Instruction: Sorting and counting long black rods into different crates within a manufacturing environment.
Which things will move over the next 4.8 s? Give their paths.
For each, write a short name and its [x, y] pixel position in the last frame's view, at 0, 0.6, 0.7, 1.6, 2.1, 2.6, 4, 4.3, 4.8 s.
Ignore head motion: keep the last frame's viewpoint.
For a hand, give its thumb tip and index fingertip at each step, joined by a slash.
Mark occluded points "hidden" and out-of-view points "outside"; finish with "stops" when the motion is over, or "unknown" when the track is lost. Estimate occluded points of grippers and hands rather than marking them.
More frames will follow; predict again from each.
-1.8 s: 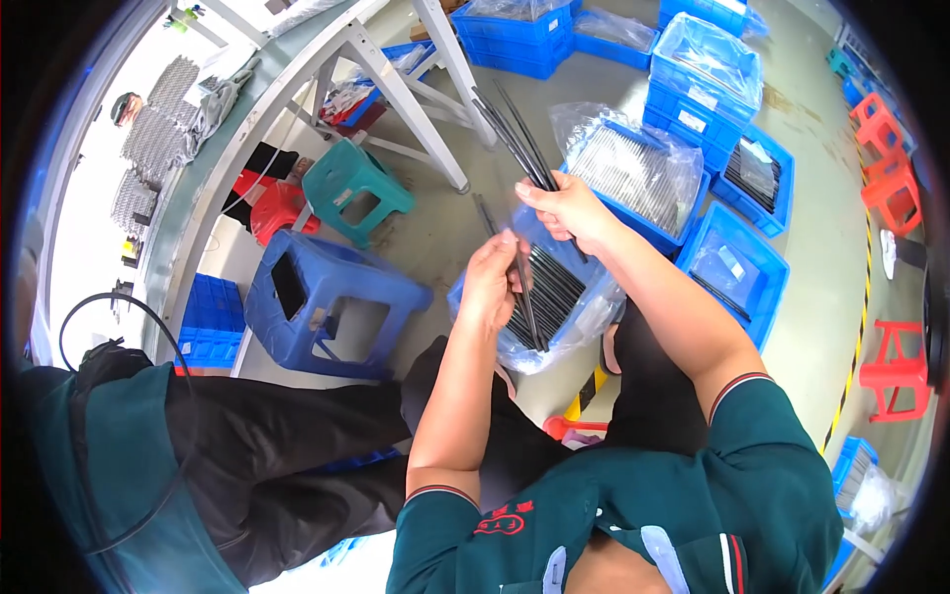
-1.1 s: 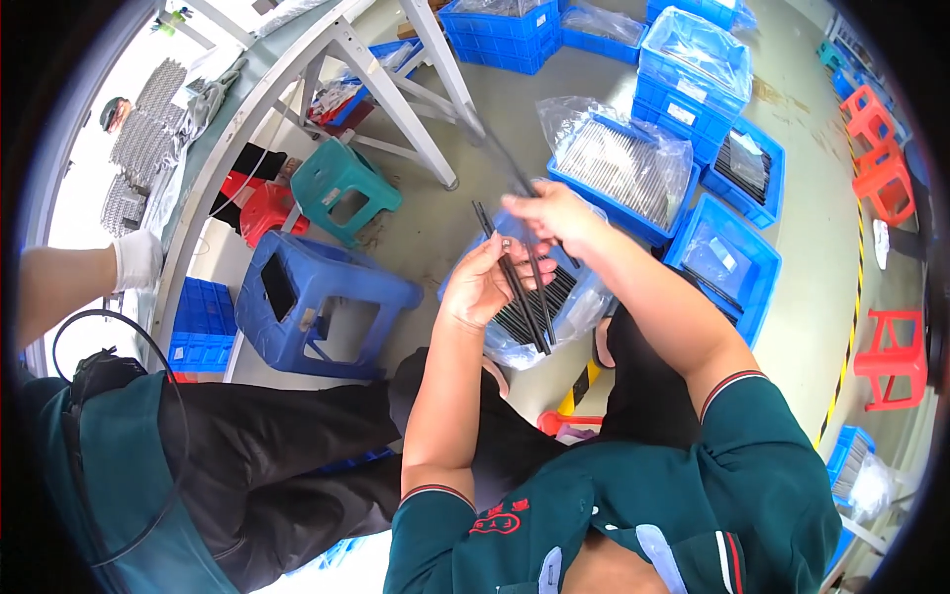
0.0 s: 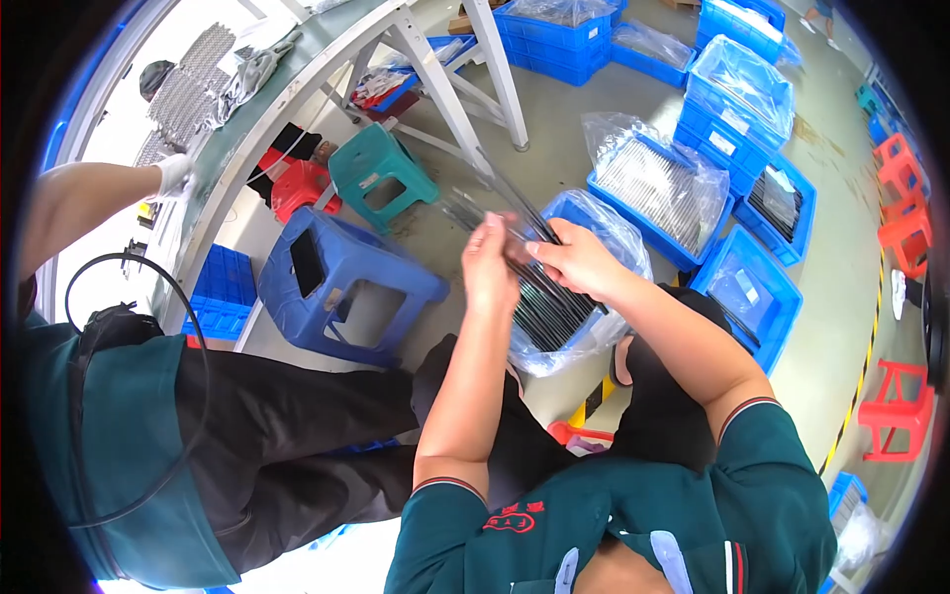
bundle of long black rods: [512, 261] [558, 305] [560, 306] [526, 290] [492, 264] [524, 263] [538, 307] [477, 272] [477, 263]
bundle of long black rods: [540, 229] [567, 186] [581, 179] [538, 211] [537, 224] [544, 221] [524, 210] [535, 224] [532, 240]
left hand: [489, 215]/[512, 218] [566, 249]/[575, 273] [571, 257]/[578, 281] [503, 227]/[525, 243] [448, 215]/[475, 215] [503, 216]/[525, 224] [525, 239]/[544, 256] [429, 220]/[455, 222] [419, 221]/[445, 218]
right hand: [532, 246]/[542, 255] [557, 194]/[567, 207] [566, 179]/[575, 193] [542, 224]/[553, 238] [541, 250]/[549, 252] [533, 232]/[537, 244] [532, 222]/[552, 236] [544, 236]/[555, 260] [539, 257]/[553, 276]

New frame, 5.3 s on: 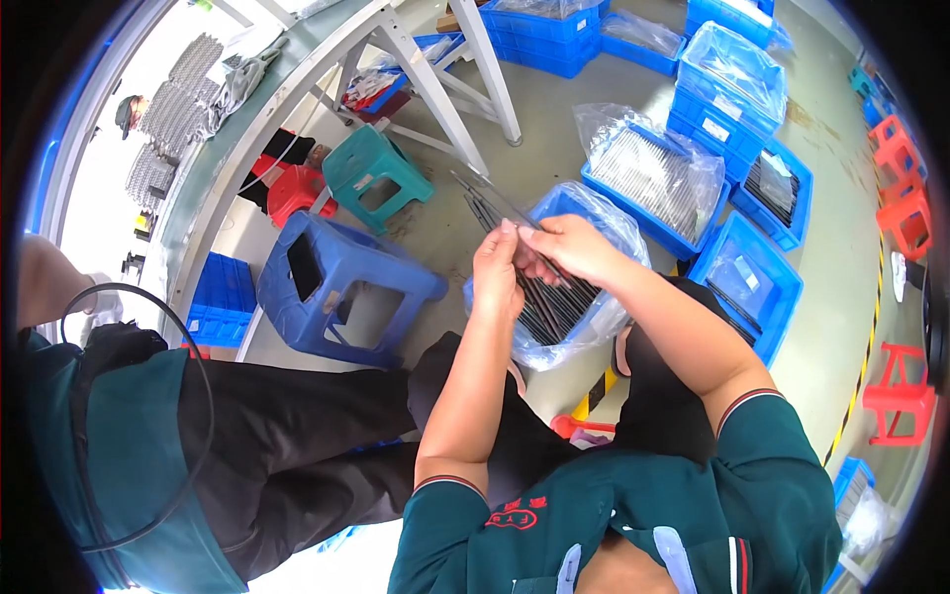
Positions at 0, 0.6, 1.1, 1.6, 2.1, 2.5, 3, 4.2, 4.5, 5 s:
bundle of long black rods: [518, 266] [540, 308] [531, 295] [466, 256] [475, 256] [491, 258] [546, 299] [564, 225] [587, 259] [591, 264]
bundle of long black rods: [522, 223] [613, 145] [508, 211] [521, 249] [521, 251] hidden hidden hidden hidden hidden
small metal ring gauge: hidden hidden [523, 242] hidden hidden hidden hidden [448, 257] [440, 258] [439, 261]
left hand: [504, 221]/[523, 234] [544, 256]/[557, 275] [506, 233]/[530, 248] [411, 221]/[436, 219] [418, 220]/[444, 218] [460, 217]/[485, 220] [561, 251]/[568, 271] [430, 253]/[462, 259] [424, 245]/[455, 274] [426, 245]/[454, 280]
right hand: [526, 229]/[538, 252] [604, 121]/[604, 143] [517, 228]/[533, 246] [535, 258]/[551, 278] [532, 260]/[547, 278] [517, 249]/[535, 272] [537, 181]/[544, 200] [534, 206]/[549, 215] [563, 252]/[577, 246] [580, 255]/[593, 251]

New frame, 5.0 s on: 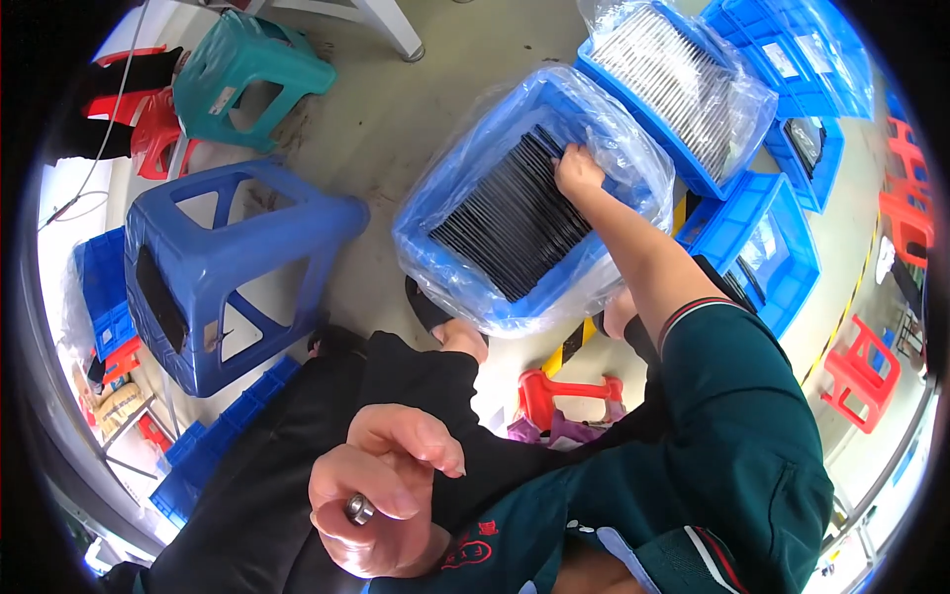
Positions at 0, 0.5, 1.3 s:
small metal ring gauge: [359, 509] [381, 507] hidden
left hand: [319, 519]/[402, 516] [318, 521]/[428, 509] [525, 308]/[540, 314]
right hand: [554, 159]/[571, 154] [555, 171]/[556, 169] [742, 302]/[746, 284]

